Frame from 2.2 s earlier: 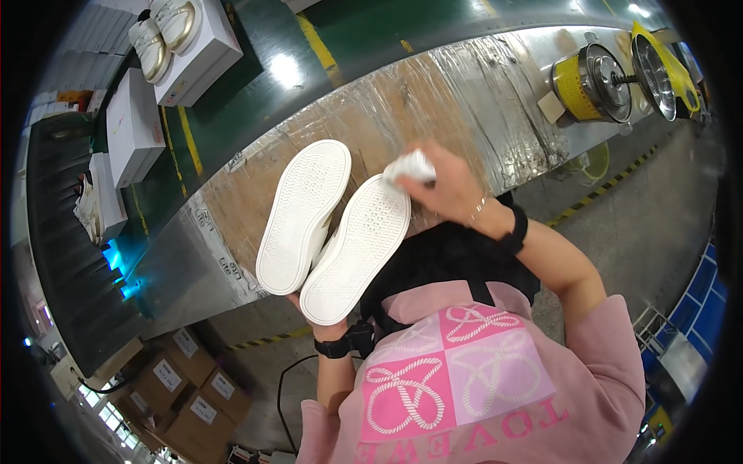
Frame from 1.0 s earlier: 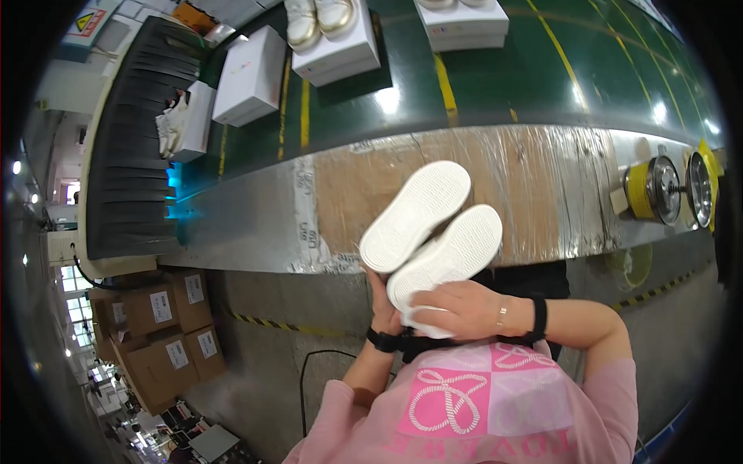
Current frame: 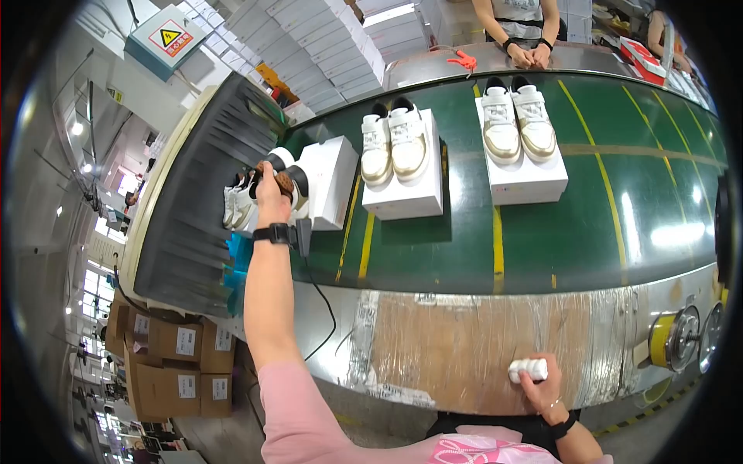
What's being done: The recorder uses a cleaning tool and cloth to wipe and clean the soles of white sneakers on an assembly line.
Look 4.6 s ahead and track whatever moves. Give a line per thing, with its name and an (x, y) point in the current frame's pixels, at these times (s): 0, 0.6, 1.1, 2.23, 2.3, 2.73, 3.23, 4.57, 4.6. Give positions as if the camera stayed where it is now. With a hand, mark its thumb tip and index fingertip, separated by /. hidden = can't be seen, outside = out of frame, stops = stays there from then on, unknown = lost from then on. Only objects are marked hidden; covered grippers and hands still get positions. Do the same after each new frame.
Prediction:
pair of white and gold sneakers: (282, 188) (297, 178) stops
pair of white and gold sneakers: (392, 142) (392, 142) (413, 133) (500, 333) (501, 335) (498, 336) (486, 352) (494, 364) (494, 364)
white cleaning cloth: (528, 370) (528, 378) (527, 363) (708, 317) (707, 320) (708, 317) hidden (531, 368) (520, 384)
left hand: (264, 161)/(276, 161) (413, 129)/(396, 109) (407, 141)/(394, 118) (493, 387)/(490, 352) (500, 384)/(490, 351) (501, 378)/(485, 352) (421, 372)/(455, 349) (436, 377)/(465, 359) (435, 377)/(465, 360)

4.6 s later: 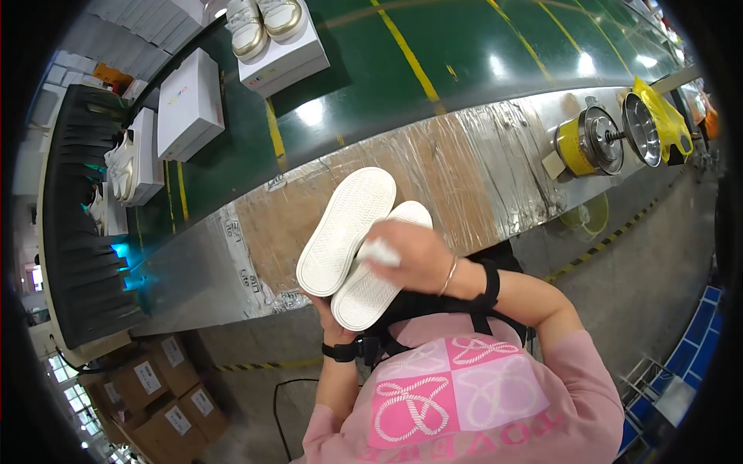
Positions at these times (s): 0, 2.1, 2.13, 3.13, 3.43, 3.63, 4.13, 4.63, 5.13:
pair of white and gold sneakers: (362, 248) (376, 233) (376, 232) (373, 232) (380, 234) (384, 227) (369, 238) (373, 239) (376, 238)
white cleaning cloth: (380, 252) (368, 261) (356, 282) (343, 334) (385, 242) (362, 310) (360, 247) (400, 143) (371, 138)
left hand: (299, 288)/(328, 257) (314, 274)/(342, 248) (316, 273)/(344, 248) (301, 278)/(338, 244) (317, 275)/(350, 246) (319, 273)/(351, 247) (312, 291)/(334, 252) (312, 275)/(336, 251) (315, 273)/(339, 251)
right hand: (379, 241)/(385, 215) (360, 271)/(360, 249) (351, 288)/(347, 268) (352, 327)/(328, 320) (378, 252)/(378, 228) (367, 317)/(353, 300) (354, 256)/(350, 231) (386, 148)/(401, 133) (362, 154)/(371, 137)

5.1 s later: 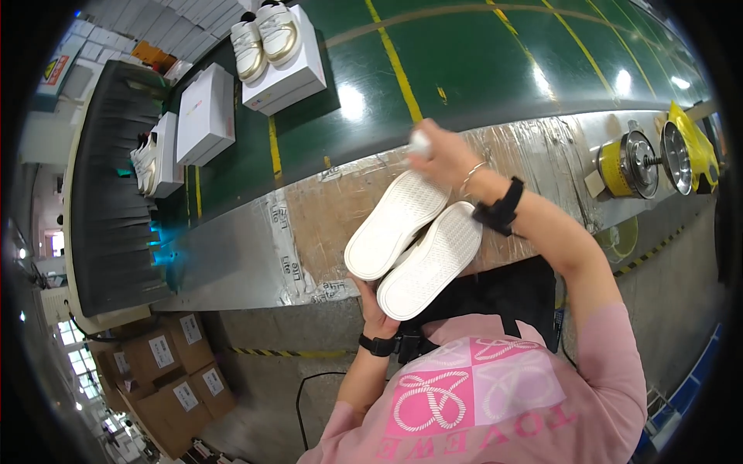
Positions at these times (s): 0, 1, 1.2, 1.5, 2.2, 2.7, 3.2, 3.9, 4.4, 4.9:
pair of white and gold sneakers: (413, 244) (403, 172) (414, 180) (414, 180) (414, 180) (414, 180) (414, 180) (414, 180) (416, 176) (407, 168)
pair of white and gold sneakers: (264, 39) (264, 39) (264, 39) (264, 39) (264, 39) (264, 39) (249, 51) (256, 193) stops
white cleaning cloth: (419, 144) (510, 133) (513, 137) (519, 154) (516, 152) (515, 148) (509, 146) (505, 137) (607, 156) (667, 146)
white shoe box: (206, 115) (206, 115) (206, 115) (204, 116) (207, 196) (221, 234) (214, 253) stops
white shoe box: (286, 77) (286, 77) (286, 77) (286, 77) (286, 77) (286, 77) (269, 85) (296, 210) stops
left hand: (351, 274)/(377, 253) (423, 237)/(404, 212) (349, 183)/(353, 173) (201, 140)/(211, 157) (190, 238)/(199, 237) (225, 185)/(223, 183) (248, 96)/(252, 107) (274, 278)/(278, 282) (412, 218)/(383, 177) (400, 199)/(393, 161)
right hand: (409, 159)/(419, 142) (508, 124)/(511, 119) (512, 129)/(515, 124) (520, 145)/(523, 143) (516, 145)/(520, 142) (513, 141)/(518, 137) (508, 140)/(514, 135) (503, 129)/(509, 126) (602, 152)/(612, 142) (662, 144)/(674, 137)

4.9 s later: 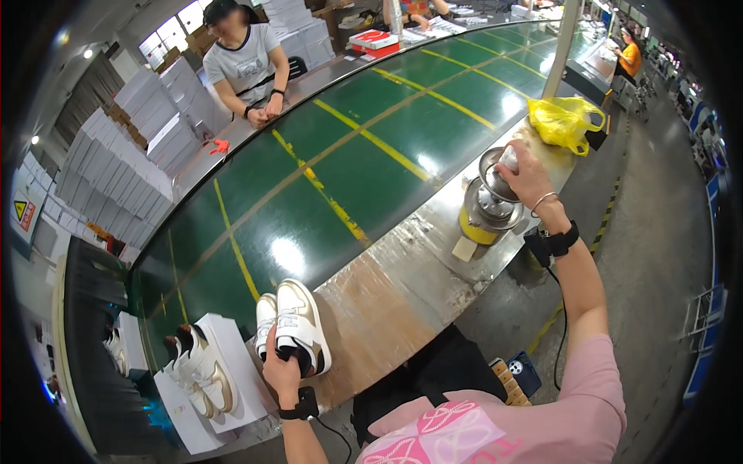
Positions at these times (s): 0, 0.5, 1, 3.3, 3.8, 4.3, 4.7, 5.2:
pair of white and gold sneakers: (291, 328) (332, 350) (353, 365) hidden hidden (373, 372) (371, 374) (378, 372)
white cleaning cloth: (509, 160) (516, 167) (514, 182) (387, 343) (355, 319) (360, 315) (347, 321) (316, 378)
left hand: (294, 353)/(276, 328) (314, 381)/(333, 364) (325, 385)/(349, 372) unknown
right hand: (502, 164)/(512, 144) (509, 168)/(518, 149) (499, 184)/(514, 162) (377, 344)/(380, 328) (351, 335)/(350, 317) (354, 324)/(356, 309) (338, 333)/(340, 314) (318, 390)/(311, 371)

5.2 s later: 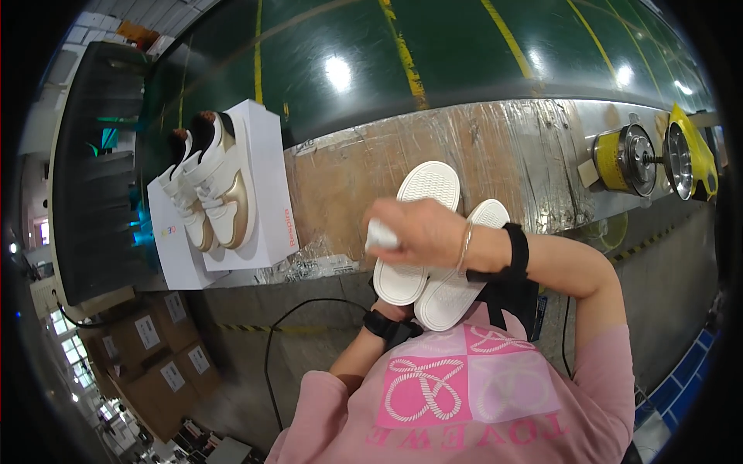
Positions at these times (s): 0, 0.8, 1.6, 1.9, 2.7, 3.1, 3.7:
white cleaning cloth: (381, 235) (428, 316) (406, 229) (416, 206) (519, 227) (542, 202) (565, 199)
left hand: (424, 266)/(430, 241) (404, 246)/(427, 232) (413, 254)/(427, 236) (409, 251)/(423, 236) (405, 253)/(422, 241) unknown
right hand: (377, 254)/(380, 224) (428, 310)/(412, 297) (405, 244)/(395, 224) (410, 230)/(404, 204) (508, 235)/(519, 215) (536, 199)/(547, 186) (514, 209)/(508, 191)

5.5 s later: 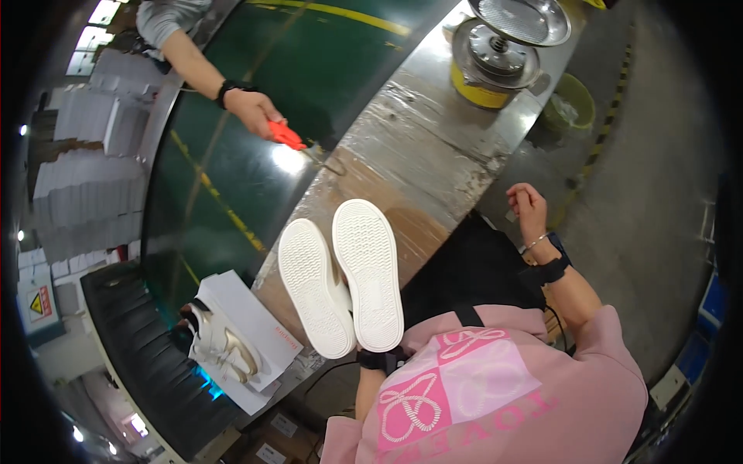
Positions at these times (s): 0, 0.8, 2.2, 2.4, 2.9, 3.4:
pair of white and gold sneakers: hidden (322, 238) (332, 245) (333, 242) (345, 248) (337, 246)
right hand: (513, 189)/(505, 194) (495, 191)/(489, 197) (384, 178)/(373, 171) (376, 177)/(364, 169) (382, 179)/(366, 169) (420, 187)/(409, 180)

